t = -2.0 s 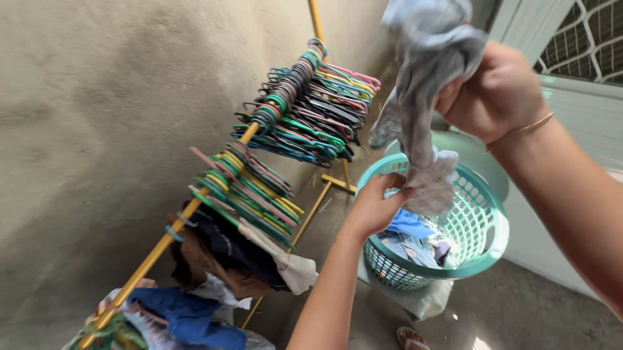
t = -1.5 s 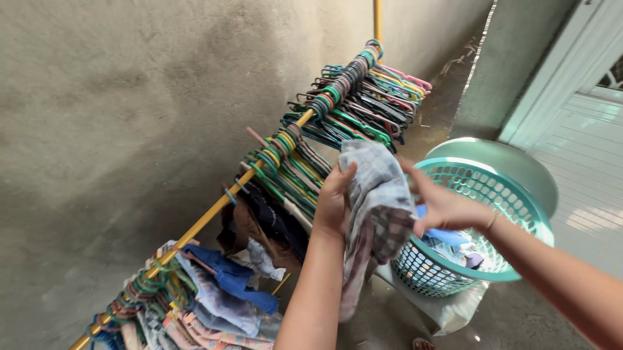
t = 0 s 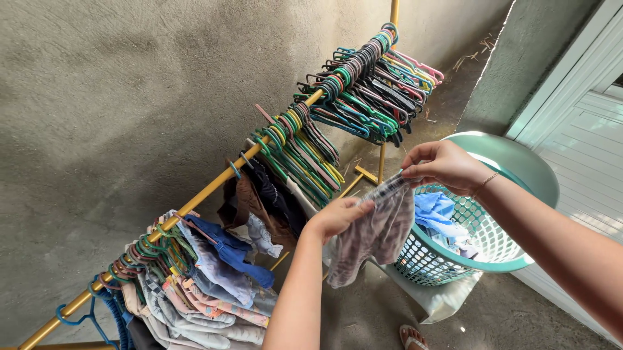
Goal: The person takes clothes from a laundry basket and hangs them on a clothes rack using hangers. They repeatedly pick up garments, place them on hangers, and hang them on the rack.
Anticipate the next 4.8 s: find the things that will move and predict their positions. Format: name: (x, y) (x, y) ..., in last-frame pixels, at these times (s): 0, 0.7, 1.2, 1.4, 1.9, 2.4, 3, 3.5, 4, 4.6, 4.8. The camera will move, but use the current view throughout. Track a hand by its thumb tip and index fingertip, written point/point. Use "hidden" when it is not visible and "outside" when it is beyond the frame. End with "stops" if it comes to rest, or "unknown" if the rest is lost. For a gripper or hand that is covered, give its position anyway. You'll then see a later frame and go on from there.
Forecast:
grey plaid shorts: (375, 228) (373, 228) (384, 216) (371, 208) (355, 199) (351, 198) (374, 194) (378, 202) (380, 215) (403, 239) (360, 253)
dark green hanger: hidden hidden hidden hidden hidden (328, 129) (432, 113) (399, 159) (380, 161) (353, 204) (298, 203)
left hand: (371, 203)/(368, 217) (367, 191)/(361, 191) (347, 196)/(352, 191) (326, 200)/(330, 182) (342, 203)/(339, 183) (340, 208)/(336, 186) (356, 183)/(361, 163) (325, 172)/(333, 154) (346, 179)/(351, 169) (327, 226)/(342, 204) (253, 194)/(260, 188)
right hand: (408, 172)/(404, 169) (413, 204)/(404, 203) (405, 184)/(396, 171) (406, 174)/(389, 161) (339, 148)/(337, 144) (334, 151)/(341, 145) (416, 157)/(409, 156) (441, 168)/(433, 162) (437, 162)/(426, 135) (403, 213)/(397, 205) (344, 211)/(335, 201)

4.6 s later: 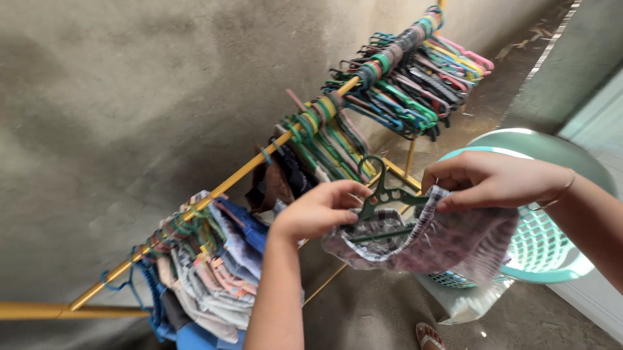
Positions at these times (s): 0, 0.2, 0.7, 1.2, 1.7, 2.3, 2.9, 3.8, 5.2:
grey plaid shorts: (433, 238) (387, 248) (256, 250) (232, 228) (242, 217) stops
dark green hanger: (385, 199) (325, 194) (213, 204) (205, 208) (220, 190) stops
blue shirt with orange print: (467, 236) (467, 236) (467, 236) (467, 236) (467, 236) (467, 236) (435, 255) (446, 225) (501, 204)
left hand: (352, 219)/(368, 199) (279, 183)/(285, 177) (224, 226)/(217, 233) (238, 216)/(226, 225) (336, 173)/(296, 161) (437, 206)/(443, 193) (425, 214)/(430, 204) (424, 210)/(425, 182) (424, 162)/(428, 187)
right hand: (436, 211)/(428, 203) (373, 205)/(364, 195) (254, 222)/(258, 210) (242, 231)/(244, 218) (343, 188)/(350, 189) (514, 220)/(502, 216) (427, 255)/(420, 248) (435, 226)/(435, 229) (563, 146)/(542, 165)

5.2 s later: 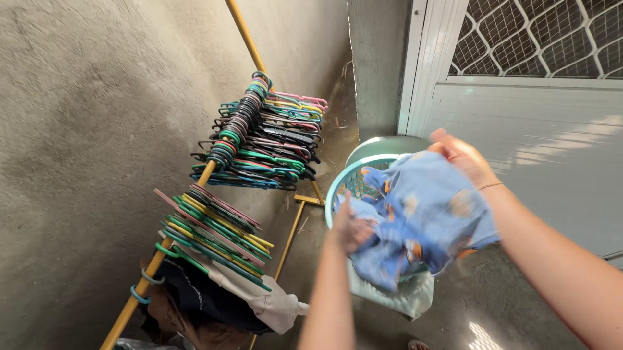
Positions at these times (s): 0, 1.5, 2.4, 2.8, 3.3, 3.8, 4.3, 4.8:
blue shirt with orange print: (423, 214) (379, 208) (386, 182) (388, 205) (378, 234) (366, 227) (380, 231) (384, 220)
blue plastic hanger: (248, 182) (248, 182) (248, 182) (248, 182) (263, 180) (249, 174) (264, 174) (392, 157)
left hand: (346, 190)/(361, 209) (362, 168)/(366, 166) (354, 167)/(346, 153) (355, 190)/(360, 194) (374, 224)/(383, 224) (369, 229)/(375, 232) (370, 224)/(374, 225) (378, 185)/(387, 186)
right hand: (441, 134)/(435, 156) (403, 176)/(398, 154) (428, 119)/(419, 123) (409, 152)/(408, 146) (290, 190)/(286, 185) (277, 189)/(281, 181) (304, 188)/(299, 180) (412, 177)/(400, 177)

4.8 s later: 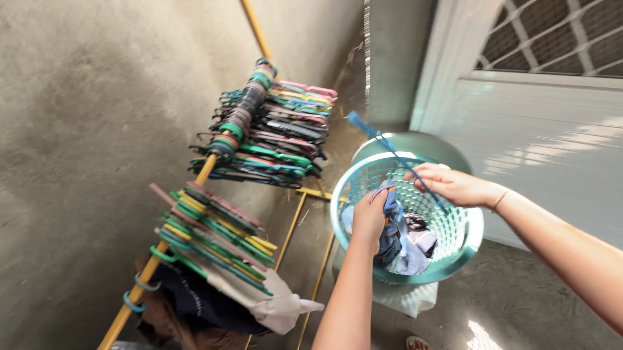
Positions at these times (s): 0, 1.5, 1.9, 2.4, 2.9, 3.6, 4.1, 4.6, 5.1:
blue shirt with orange print: (391, 233) (413, 222) (414, 209) (394, 208) (412, 200) (418, 206) (401, 168) (411, 176) (413, 175)
blue plastic hanger: (399, 160) (545, 250) (576, 247) hidden (468, 236) (519, 301) hidden (618, 209) outside
left hand: (384, 191)/(393, 192) (434, 169)/(413, 174) (396, 169)/(390, 167) (389, 171)/(385, 159) (353, 184)/(352, 178) (352, 179)/(358, 165) (346, 215)/(338, 210) (342, 223)/(337, 219) (340, 223)/(341, 219)
right hand: (421, 183)/(408, 182) (465, 191)/(457, 178) (473, 189)/(503, 192) (425, 194)/(411, 185) (481, 159)/(467, 146) (443, 169)/(420, 152) (457, 129)/(437, 111) (485, 125)/(471, 101) (507, 123)/(494, 98)

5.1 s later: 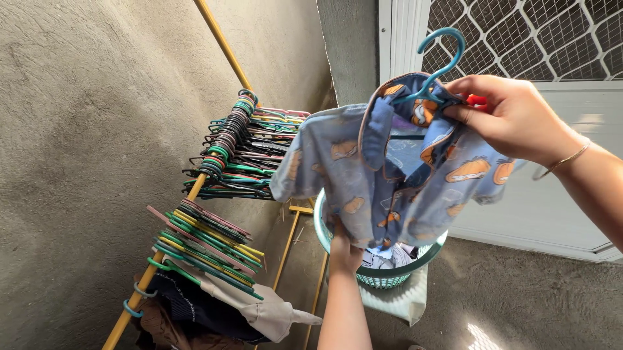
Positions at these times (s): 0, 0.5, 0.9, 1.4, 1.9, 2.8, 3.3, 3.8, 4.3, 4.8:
dark green hanger: hidden hidden hidden (172, 346) (172, 346) (172, 346) (172, 346) (172, 346) (176, 339) outside
blue shirt with orange print: (394, 170) (398, 175) (362, 187) (348, 269) (355, 327) outside outside outside outside outside
blue plastic hanger: (426, 92) (421, 94) (348, 150) (308, 224) (324, 316) outside (209, 314) (206, 341) stops
left hand: (335, 222)/(336, 220) (305, 234)/(309, 237) (279, 195)/(270, 180) (269, 250)/(267, 246) (243, 296)/(232, 286) outside outside/(217, 341) outside outside outside
right hand: (456, 114)/(445, 94) (446, 115)/(443, 96) (387, 155)/(369, 140) (371, 221)/(340, 211) (397, 292)/(366, 283) outside (263, 326)/(247, 306) outside/(255, 329) (270, 346)/(251, 324) (275, 332)/(256, 314)

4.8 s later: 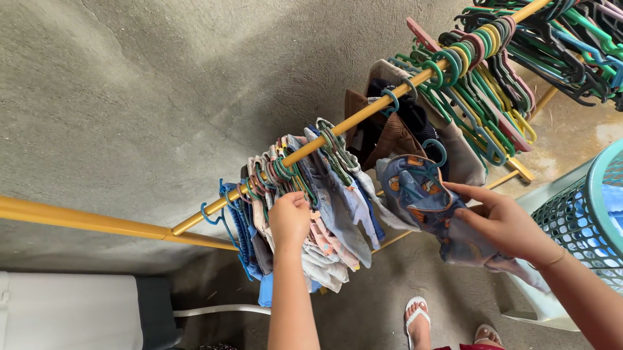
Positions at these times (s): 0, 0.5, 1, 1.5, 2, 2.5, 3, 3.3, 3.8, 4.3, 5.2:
grey plaid shorts: (362, 185) (388, 196) (400, 169) (400, 169) (400, 169) (400, 169) (400, 169) hidden hidden hidden hidden
dark green hanger: (336, 151) (363, 135) (371, 132) (371, 132) (371, 132) (371, 132) hidden hidden hidden hidden hidden
blue shirt with orange print: (433, 209) (488, 251) (483, 252) (348, 190) (347, 174) (359, 173) (359, 173) hidden hidden hidden hidden
blue plastic hanger: (430, 165) (472, 201) (462, 201) (328, 138) (327, 146) (336, 145) hidden hidden hidden hidden hidden
dark navy garment: hidden hidden hidden hidden hidden hidden hidden hidden hidden (620, 231) outside
royal blue shorts on hanger: (368, 209) (354, 140) (389, 160) hidden hidden hidden hidden hidden hidden hidden hidden
pale lavender garment on hanger: (352, 204) (367, 190) (375, 179) (379, 169) (379, 169) (379, 169) (379, 169) hidden hidden hidden hidden
left hand: (302, 200)/(300, 192) (384, 160)/(368, 144) (373, 146)/(357, 131) (313, 158)/(317, 152) (330, 175)/(356, 175) (483, 153)/(434, 126) (609, 216)/outside (590, 198)/(604, 194) (583, 185)/(597, 176) outside outside
right hand: (457, 214)/(442, 185) (553, 255)/(512, 215) (492, 239)/(454, 205) (353, 183)/(342, 158) (364, 203)/(363, 167) (454, 210)/(447, 196) outside outside (583, 289)/(581, 277) outside outside

